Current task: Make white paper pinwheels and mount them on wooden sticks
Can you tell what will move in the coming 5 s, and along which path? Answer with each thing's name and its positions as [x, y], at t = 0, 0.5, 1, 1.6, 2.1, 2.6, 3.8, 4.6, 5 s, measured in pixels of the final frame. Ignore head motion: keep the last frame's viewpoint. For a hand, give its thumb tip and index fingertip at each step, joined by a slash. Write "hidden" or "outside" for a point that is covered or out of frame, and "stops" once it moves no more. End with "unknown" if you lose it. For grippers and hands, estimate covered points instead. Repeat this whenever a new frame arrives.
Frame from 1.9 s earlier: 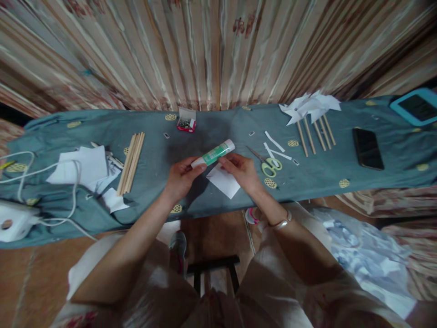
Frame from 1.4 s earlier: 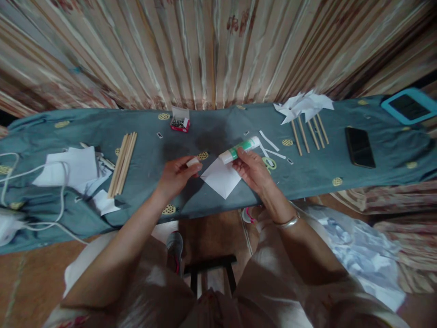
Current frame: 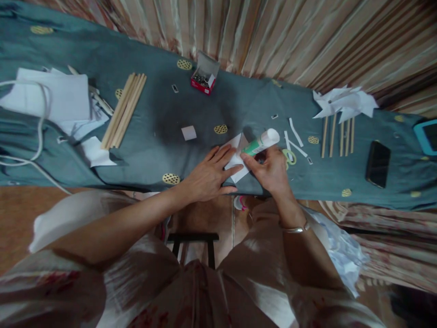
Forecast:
right hand: [241, 154]/[252, 155] [239, 151]/[248, 149] [235, 152]/[244, 150] [237, 157]/[246, 155] stops

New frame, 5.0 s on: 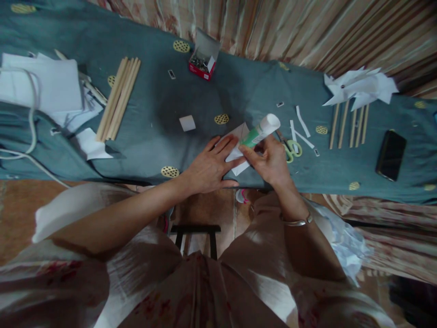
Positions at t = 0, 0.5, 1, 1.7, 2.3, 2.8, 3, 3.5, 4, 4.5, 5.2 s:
green and white glue stick: [259, 132] [283, 127] [276, 124] [266, 126] [259, 130] [247, 127] [234, 122] [195, 114] stops
white glue stick cap: [187, 123] [187, 123] [198, 126] [227, 137] [229, 135] [221, 133] [209, 129] [174, 121] stops
white paper square with diagonal cuts: [238, 150] [248, 150] [248, 150] [248, 150] [248, 150] [248, 150] [248, 150] [244, 147] [246, 145] [245, 144] [244, 151]
left hand: [239, 187]/[244, 159] [227, 159]/[234, 130] [199, 135]/[201, 122] [231, 148]/[233, 133] [234, 145]/[233, 129] [233, 142]/[230, 130] [223, 133]/[219, 125] [193, 126]/[188, 112] [230, 168]/[235, 164] [229, 165]/[233, 164] [233, 172]/[236, 167]
right hand: [240, 146]/[249, 146] [292, 118]/[272, 128] [279, 115]/[263, 123] [266, 122]/[260, 134] [258, 125]/[251, 133] [244, 125]/[239, 132] [242, 124]/[238, 132] [253, 158]/[245, 155] [251, 160]/[243, 156] [251, 162]/[244, 157] [238, 168]/[237, 170]

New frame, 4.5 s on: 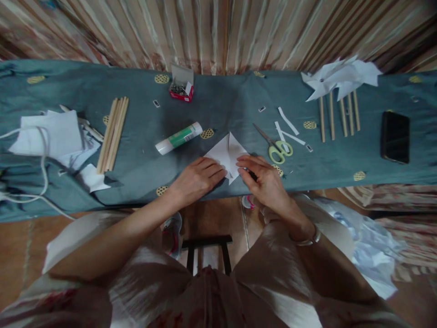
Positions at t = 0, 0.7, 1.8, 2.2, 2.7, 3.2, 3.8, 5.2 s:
left hand: [220, 177]/[225, 174] [224, 183]/[228, 178] [223, 180]/[228, 180] [223, 180]/[228, 181] [223, 179]/[228, 180] [224, 179]/[227, 180] [224, 180]/[228, 180] [215, 166]/[219, 165]
right hand: [241, 170]/[234, 167] [229, 178]/[229, 180] [231, 177]/[229, 175] [231, 177]/[227, 174] [231, 178]/[225, 173] [234, 179]/[223, 171] [230, 177]/[220, 172] [234, 178]/[222, 169]

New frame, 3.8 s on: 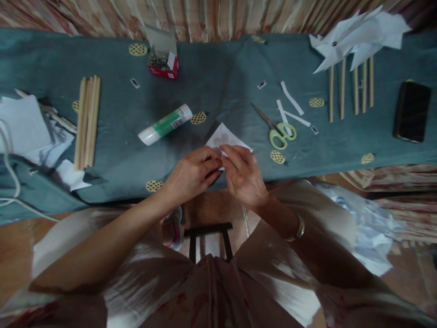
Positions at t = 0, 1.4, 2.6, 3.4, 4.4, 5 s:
left hand: [220, 171]/[223, 170] [209, 155]/[213, 154] [210, 158]/[213, 155] [211, 165]/[215, 158] [218, 169]/[219, 169] [220, 166]/[220, 168]
right hand: [226, 168]/[214, 162] [231, 168]/[217, 158] [225, 159]/[211, 156] [240, 152]/[229, 142] [243, 161]/[231, 153] [238, 172]/[227, 158]

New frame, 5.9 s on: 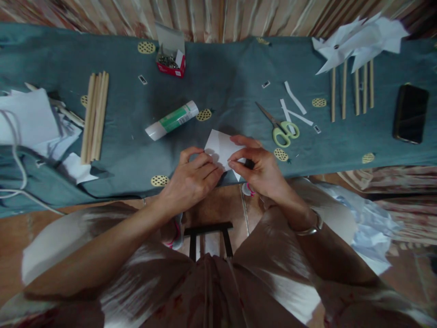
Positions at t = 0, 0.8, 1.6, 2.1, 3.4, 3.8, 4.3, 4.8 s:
left hand: [219, 174]/[224, 173] [222, 177]/[226, 173] [222, 175]/[227, 173] [222, 175]/[226, 173] [223, 172]/[224, 167] [224, 170]/[224, 170] [214, 164]/[213, 164] [207, 158]/[211, 153]
right hand: [231, 163]/[228, 166] [229, 161]/[228, 165] [228, 161]/[225, 162] [229, 168]/[217, 166] [246, 157]/[234, 148] [244, 160]/[233, 150] [241, 162]/[233, 152] [241, 162]/[233, 154]

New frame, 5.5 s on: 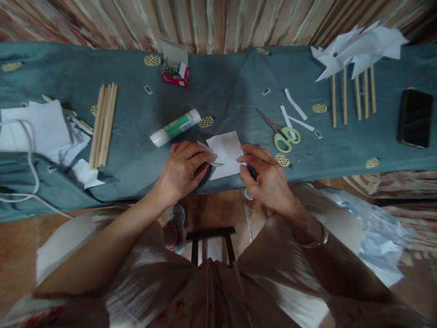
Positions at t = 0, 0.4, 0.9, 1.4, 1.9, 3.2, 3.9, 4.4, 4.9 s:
green and white glue stick: [178, 126] [179, 126] [193, 120] [232, 148] [253, 134] [235, 138] [234, 137] [232, 140] [233, 144]
white glue stick cap: [159, 138] [161, 138] [169, 139] [199, 169] [179, 141] [170, 138] stops
left hand: [207, 163]/[213, 158] [178, 143]/[167, 121] [185, 139]/[184, 136] [215, 169]/[217, 174] [186, 146]/[191, 132] [217, 184]/[222, 166] stops
right hand: [244, 166]/[236, 163] [245, 162]/[237, 156] [234, 154]/[229, 144] [227, 151]/[225, 152] [238, 138]/[246, 144] [218, 151]/[229, 147] [217, 152]/[226, 146] [217, 156]/[225, 149] [219, 158]/[225, 149]

